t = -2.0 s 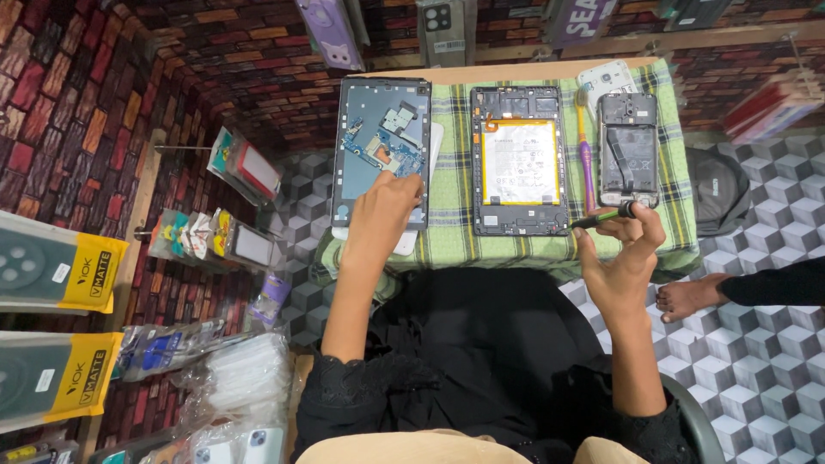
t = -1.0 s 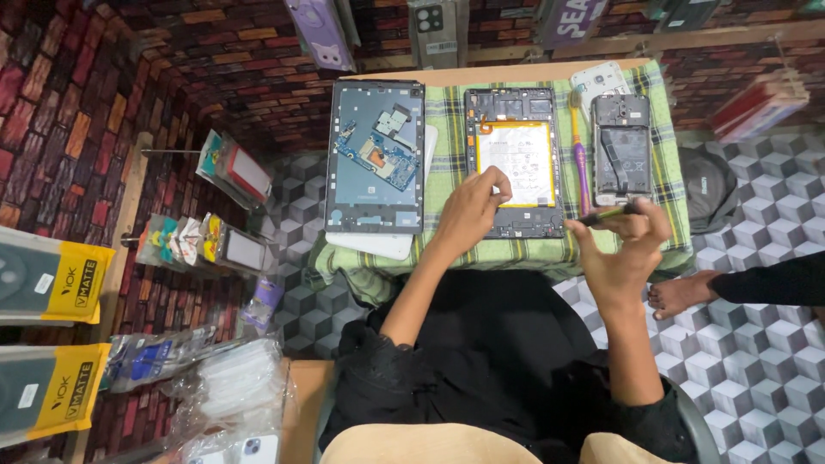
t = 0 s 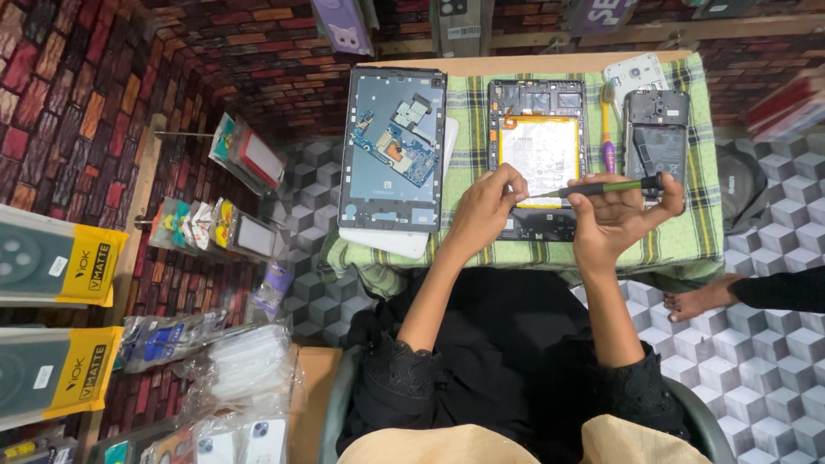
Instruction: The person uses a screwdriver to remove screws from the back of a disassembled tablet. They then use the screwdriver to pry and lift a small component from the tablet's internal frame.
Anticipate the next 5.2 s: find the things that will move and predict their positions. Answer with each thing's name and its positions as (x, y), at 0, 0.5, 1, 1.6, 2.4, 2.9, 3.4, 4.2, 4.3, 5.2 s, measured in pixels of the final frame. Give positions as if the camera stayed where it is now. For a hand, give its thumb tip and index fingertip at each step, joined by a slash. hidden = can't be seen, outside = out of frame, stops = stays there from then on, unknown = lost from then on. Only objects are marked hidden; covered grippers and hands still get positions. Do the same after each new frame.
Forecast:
green and black screwdriver: (603, 188) (604, 194) (590, 206) (573, 200) (557, 185) (549, 188) (539, 188) (522, 182) (523, 182) (602, 183)
left hand: (518, 193)/(515, 190) (523, 194)/(518, 186) (528, 193)/(522, 180) (528, 192)/(522, 176) (528, 191)/(520, 170) (524, 191)/(519, 166) (522, 192)/(519, 167) (513, 192)/(510, 164) (514, 187)/(508, 169) (524, 188)/(516, 170)
right hand: (574, 190)/(656, 182) (577, 196)/(656, 187) (563, 208)/(627, 195) (562, 205)/(604, 185) (540, 191)/(584, 157) (543, 199)/(576, 171) (542, 197)/(559, 163) (504, 193)/(523, 154) (507, 198)/(525, 158) (578, 191)/(647, 176)

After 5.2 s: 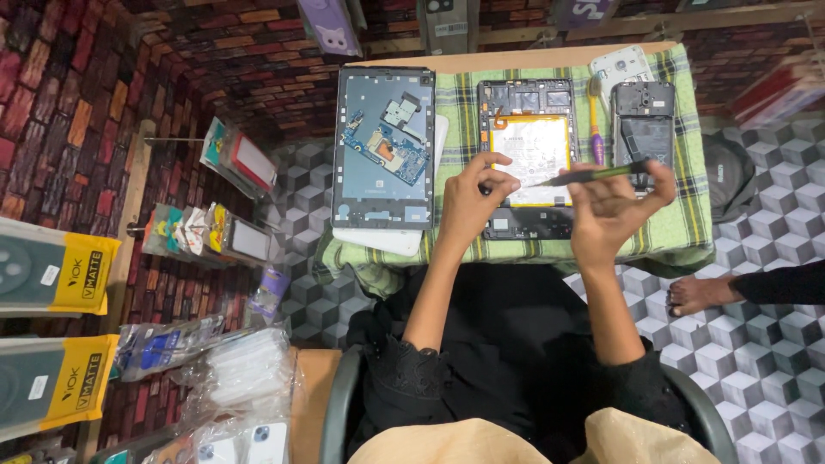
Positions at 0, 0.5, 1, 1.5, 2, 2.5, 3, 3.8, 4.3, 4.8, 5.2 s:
green and black screwdriver: (593, 175) (593, 176) (587, 181) (592, 184) (602, 182) (604, 182) (603, 184) (603, 185) (552, 216) (529, 218) (526, 219)
left hand: (517, 183)/(507, 165) (522, 192)/(518, 168) (519, 191)/(519, 171) (514, 180)/(520, 169) (521, 192)/(525, 182) (523, 193)/(523, 185) (522, 192)/(523, 186) (518, 179)/(528, 176) (514, 169)/(527, 169) (506, 162)/(520, 161) (506, 162)/(520, 162)
right hand: (569, 183)/(636, 167) (573, 181)/(644, 170) (568, 186)/(636, 171) (571, 188)/(644, 177) (582, 184)/(661, 178) (584, 185)/(664, 182) (583, 186)/(662, 184) (579, 188)/(656, 184) (540, 226)/(587, 202) (521, 225)/(555, 204) (521, 226)/(552, 203)

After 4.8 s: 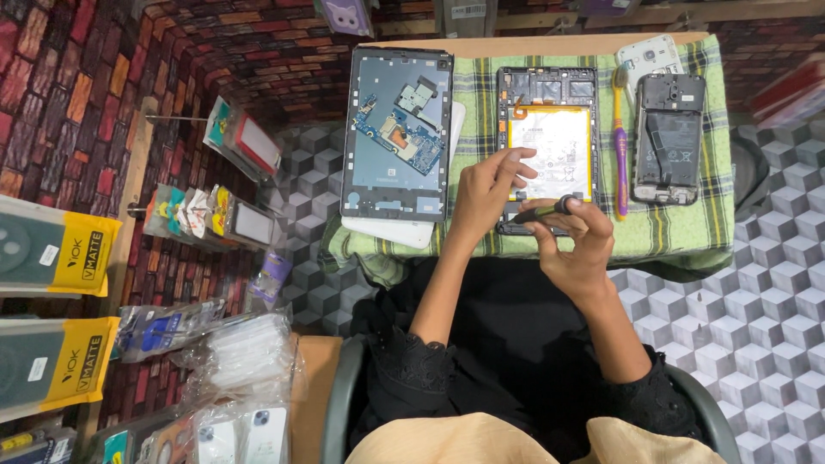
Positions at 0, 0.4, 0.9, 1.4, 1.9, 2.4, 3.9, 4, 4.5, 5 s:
green and black screwdriver: (540, 213) (537, 213) (614, 173) (616, 170) (621, 178) (619, 180) (614, 187) (614, 187) (575, 210) (544, 221)
left hand: (518, 154)/(532, 153) (518, 154)/(532, 153) (535, 176)/(539, 166) (536, 186)/(538, 176) (536, 184)/(537, 178) (537, 185)/(538, 180) (537, 184)/(538, 181) (538, 183)/(540, 180) (531, 165)/(538, 164) (529, 162)/(538, 162)
right hand: (531, 219)/(569, 200) (531, 220)/(565, 198) (588, 176)/(671, 165) (597, 174)/(683, 166) (601, 180)/(692, 183) (599, 182)/(687, 183) (593, 188)/(678, 190) (592, 188)/(676, 189) (563, 216)/(619, 201) (536, 226)/(576, 208)

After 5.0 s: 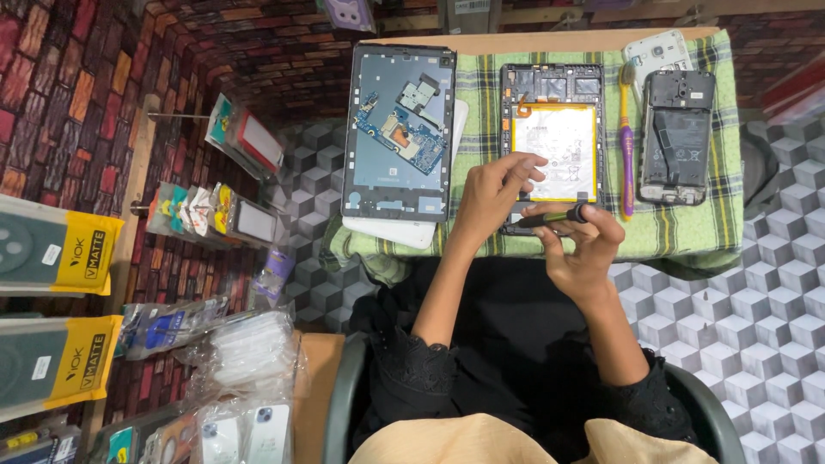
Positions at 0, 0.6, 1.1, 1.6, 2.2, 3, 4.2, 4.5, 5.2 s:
green and black screwdriver: (548, 219) (630, 173) (630, 176) (629, 181) (628, 184) (610, 202) (548, 220) (543, 218) (532, 204)
left hand: (533, 160)/(542, 160) (545, 178)/(551, 173) (544, 188)/(544, 182) (546, 188)/(543, 182) (546, 186)/(543, 182) (533, 160)/(540, 162) (529, 154)/(541, 164) stops
right hand: (540, 225)/(580, 207) (607, 176)/(700, 168) (609, 178)/(701, 172) (608, 181)/(699, 182) (609, 185)/(699, 188) (586, 206)/(664, 196) (542, 225)/(581, 211) (540, 225)/(575, 206) (517, 215)/(563, 188)

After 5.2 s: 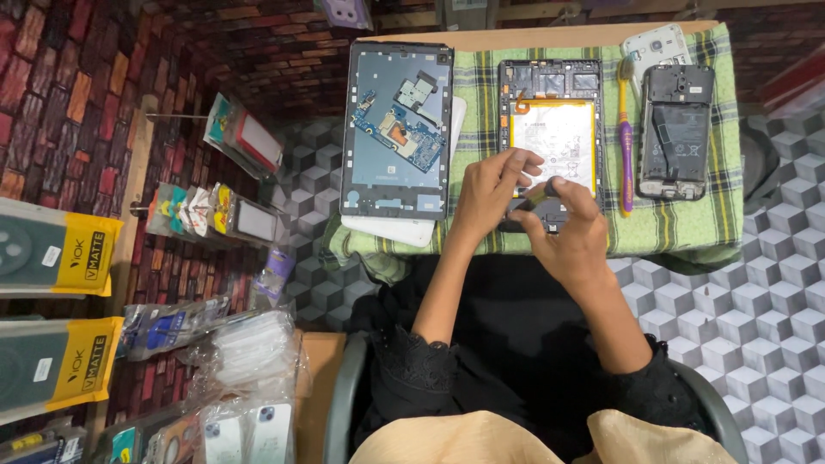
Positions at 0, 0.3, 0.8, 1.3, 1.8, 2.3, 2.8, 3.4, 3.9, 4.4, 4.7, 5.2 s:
green and black screwdriver: (531, 201) (530, 203) (529, 203) (531, 201) (529, 202) (529, 205) (528, 200) (523, 201) (531, 195) (532, 198) (534, 193) (627, 102)
right hand: (517, 212)/(562, 184) (516, 214)/(556, 188) (527, 216)/(556, 187) (522, 210)/(560, 186) (524, 211)/(559, 186) (514, 217)/(554, 195) (521, 210)/(558, 181) (515, 218)/(551, 187) (517, 202)/(558, 167) (513, 209)/(561, 180) (522, 207)/(563, 172) (594, 99)/(681, 84)

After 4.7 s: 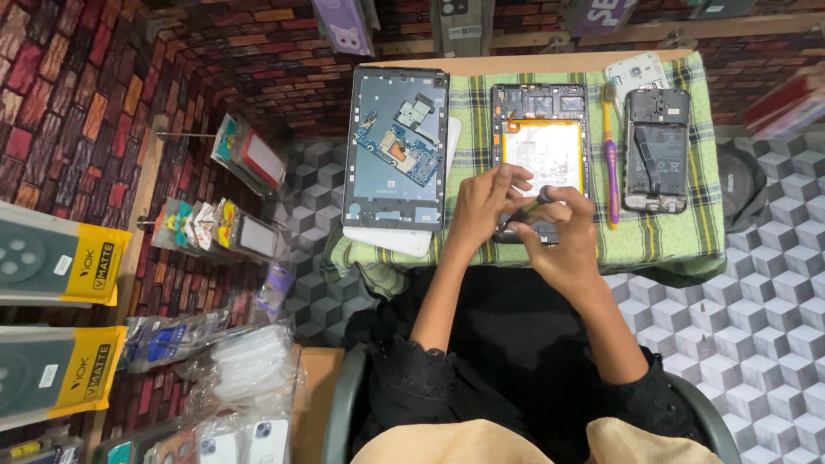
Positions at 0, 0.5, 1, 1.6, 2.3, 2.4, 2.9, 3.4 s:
green and black screwdriver: (528, 209) (615, 124) (596, 132) stops
blue circuit board: (400, 151) (400, 151) (400, 151) (400, 160) (400, 168) (400, 171) (400, 173) (432, 139)
left hand: (508, 164)/(527, 178) (519, 176)/(525, 181) (387, 185)/(387, 151) (384, 175)/(378, 144) (385, 188)/(381, 144) (384, 189)/(379, 149) (385, 188)/(374, 160) (407, 149)/(396, 134)
right hand: (517, 223)/(555, 189) (584, 120)/(663, 107) (568, 134)/(631, 122) (570, 139)/(637, 124) stops

